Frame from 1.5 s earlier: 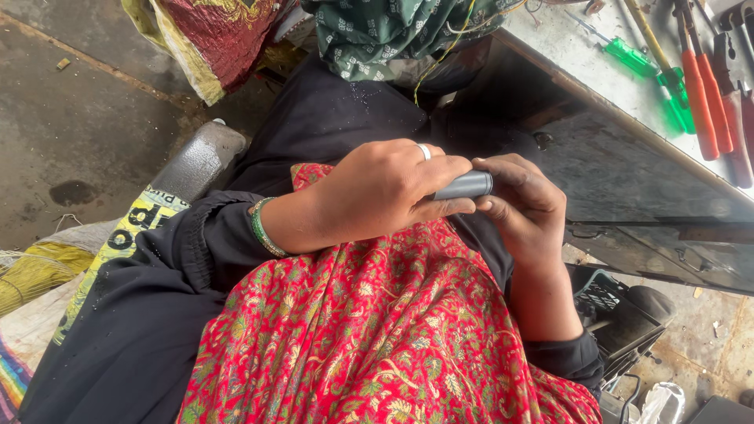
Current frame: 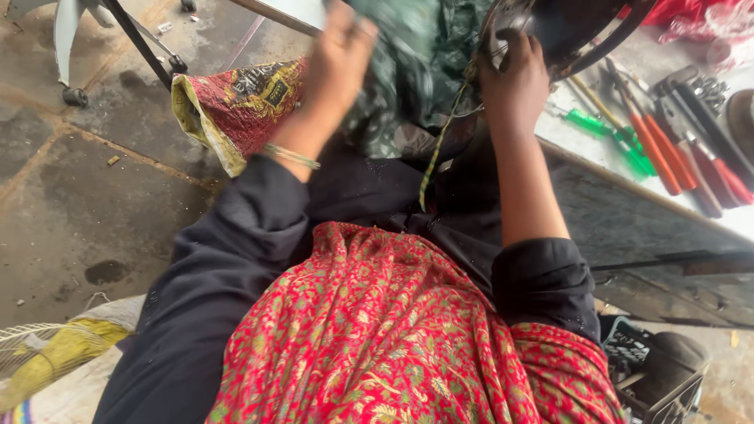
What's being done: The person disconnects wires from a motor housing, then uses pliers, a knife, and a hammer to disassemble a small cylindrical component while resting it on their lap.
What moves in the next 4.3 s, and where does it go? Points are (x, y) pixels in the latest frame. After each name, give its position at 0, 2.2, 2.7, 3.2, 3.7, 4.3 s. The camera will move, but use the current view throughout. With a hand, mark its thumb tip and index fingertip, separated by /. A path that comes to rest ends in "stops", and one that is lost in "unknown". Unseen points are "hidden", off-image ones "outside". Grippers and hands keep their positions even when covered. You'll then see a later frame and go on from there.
green patterned cloth: (406, 71) (365, 87) (445, 148) (481, 160) (476, 162) (443, 215)
black motor housing with wires: (571, 29) (595, 42) hidden hidden hidden hidden
left hand: (369, 27)/(359, 19) (330, 60)/(320, 9) (365, 106)/(360, 99) (385, 112)/(394, 105) (355, 124)/(357, 121) (506, 299)/(515, 295)
right hand: (479, 56)/(503, 41) (444, 100)/(437, 103) (514, 165)/(513, 139) (572, 205)/(570, 166) (637, 229)/(643, 191) (531, 266)/(530, 225)

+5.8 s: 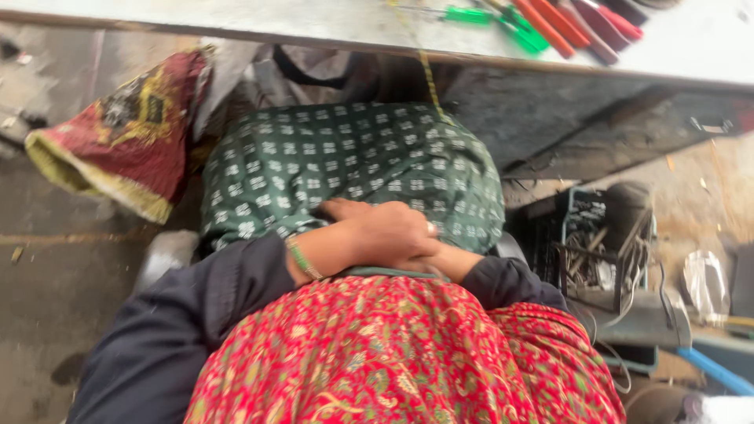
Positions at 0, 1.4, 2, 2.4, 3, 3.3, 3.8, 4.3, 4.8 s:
black cylindrical capacitor: hidden (415, 192) (430, 183) (429, 186) (405, 192) (415, 198) (432, 173) (362, 178) (327, 168)
green patterned cloth: (353, 171) (316, 158) stops
red-handled cutting pliers: hidden (506, 288) (506, 288) (512, 280) (514, 288) (510, 292) (558, 278) (481, 221) (333, 192)
dark T-handle wrench: hidden (573, 290) (602, 283) (602, 283) (602, 283) (602, 283) (602, 283) hidden hidden
left hand: (428, 276)/(422, 253) (417, 206)/(417, 202) (432, 198)/(428, 195) (432, 199)/(425, 196) (407, 206)/(401, 202) (419, 211)/(411, 213) (438, 193)/(438, 179) (382, 196)/(380, 181) (344, 189)/(338, 170)
right hand: (330, 225)/(318, 207) (532, 304)/(533, 302) (489, 295)/(487, 294) (477, 286)/(470, 284) (481, 292)/(481, 286) (490, 290)/(476, 297) (549, 303)/(552, 302) (503, 230)/(494, 214) (406, 194)/(390, 175)

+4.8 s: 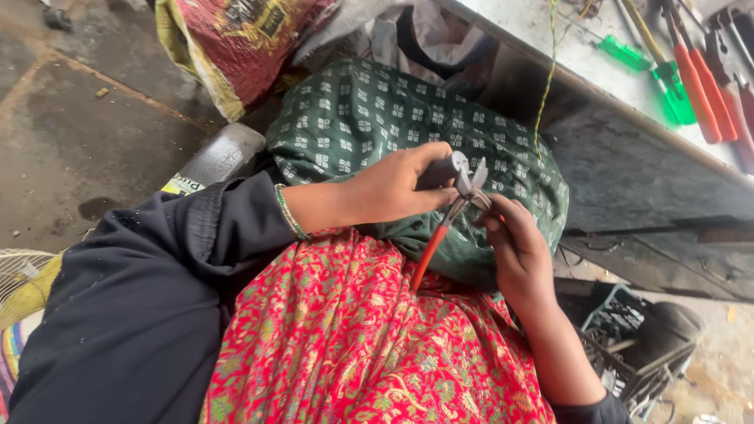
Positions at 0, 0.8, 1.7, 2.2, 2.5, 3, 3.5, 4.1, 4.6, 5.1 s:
black cylindrical capacitor: (443, 170) (437, 168) (410, 176) (411, 166) (415, 161) (410, 183) (407, 198) (416, 183) (409, 205) (408, 226)
red-handled cutting pliers: (464, 196) (448, 194) (435, 201) (581, 174) (458, 177) (438, 201) (430, 204) (459, 205) (439, 224) (453, 224)
left hand: (450, 195)/(451, 175) (449, 186)/(426, 165) (412, 192)/(398, 182) (430, 182)/(401, 199) (427, 173)/(417, 189) (424, 201)/(410, 190) (416, 211)/(395, 196) (428, 200)/(416, 175) (409, 215)/(403, 198) (409, 241)/(410, 223)
right hand: (491, 224)/(486, 201) (407, 270)/(463, 187) (428, 254)/(440, 202) (569, 196)/(555, 161) (457, 206)/(445, 181) (437, 243)/(451, 195) (434, 243)/(453, 186) (448, 249)/(467, 200) (441, 262)/(462, 210) (447, 264)/(462, 219)

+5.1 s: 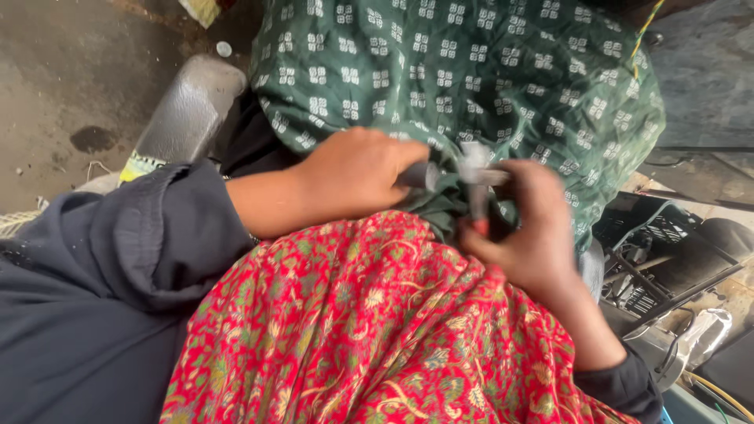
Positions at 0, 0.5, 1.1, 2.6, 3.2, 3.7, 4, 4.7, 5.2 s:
black cylindrical capacitor: (418, 175) (430, 181) (426, 183) (463, 194) (483, 205) (464, 190) (458, 200) (468, 210) (474, 218)
red-handled cutting pliers: (478, 179) (471, 202) (454, 203) (512, 136) stops
left hand: (417, 197)/(421, 172) (441, 186)/(433, 170) (443, 185)/(471, 157) (460, 211)/(462, 197) (484, 188)/(468, 224) (456, 206)/(458, 190) (453, 211)/(451, 194) (461, 225)/(463, 195) (464, 232)/(466, 203)
right hand: (464, 225)/(492, 169) (455, 246)/(493, 181) (451, 250)/(480, 184) (477, 215)/(486, 178) (511, 191)/(483, 188) (490, 194)/(489, 164) (511, 199)/(498, 161) (506, 196)/(498, 168) (505, 203)/(490, 174)

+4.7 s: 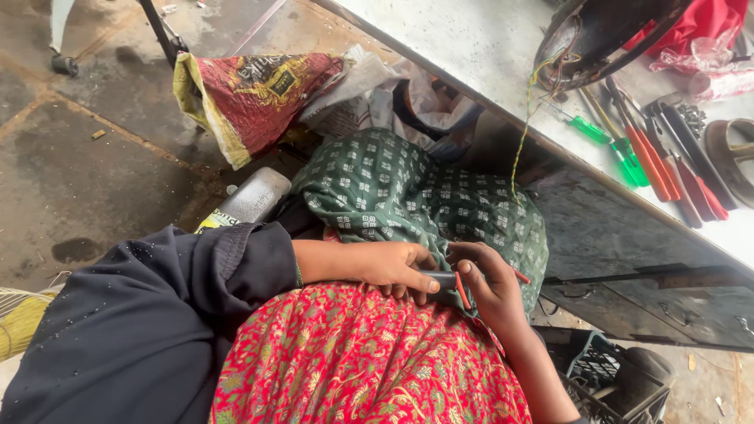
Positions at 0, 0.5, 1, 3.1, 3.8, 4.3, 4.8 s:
black cylindrical capacitor: (438, 280) (443, 285) (429, 277) (589, 49) (456, 77) (460, 82) (463, 63)
claw hammer: hidden hidden hidden (693, 271) (586, 108) (637, 95) (701, 127)
black motor housing with wires: (610, 35) (610, 35) hidden outside outside stops
left hand: (434, 286)/(433, 274) (437, 290)/(436, 279) (427, 287)/(430, 278) (585, 56)/(583, 33) (449, 85)/(453, 64) (451, 87)/(454, 68) (455, 77)/(456, 60)
right hand: (462, 263)/(454, 247) (461, 265)/(450, 251) (459, 258)/(449, 243) (638, 322)/(635, 313) (544, 186)/(576, 137) (583, 153)/(602, 105) (678, 187)/(712, 144)

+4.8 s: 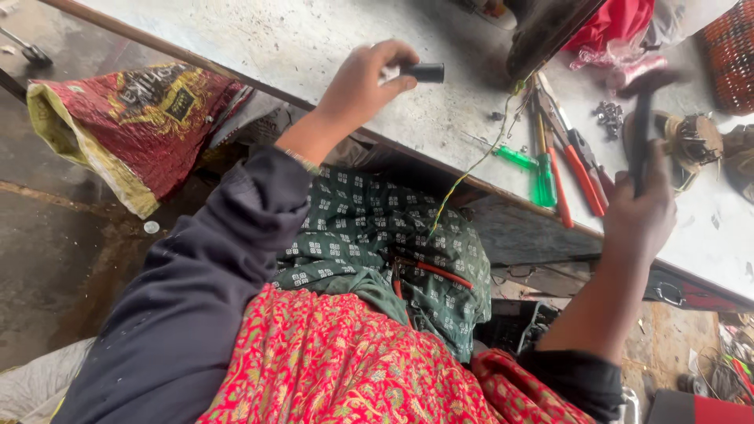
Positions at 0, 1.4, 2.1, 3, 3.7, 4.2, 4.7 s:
black cylindrical capacitor: (423, 73) (437, 266) (437, 267) (418, 304) (407, 322) (421, 323) hidden
small round capacitor cap: hidden (461, 244) (476, 248) hidden hidden hidden hidden
left hand: (417, 88)/(415, 70) (438, 283)/(445, 256) (444, 286)/(451, 267) (419, 303)/(434, 284) (414, 344)/(419, 317) (431, 345)/(434, 316) (406, 330)/(398, 301)
right hand: (625, 180)/(652, 139) (474, 238)/(454, 242) (484, 240)/(478, 236) (356, 211)/(348, 196) (291, 299)/(282, 261) (320, 303)/(299, 274) (301, 272)/(290, 254)

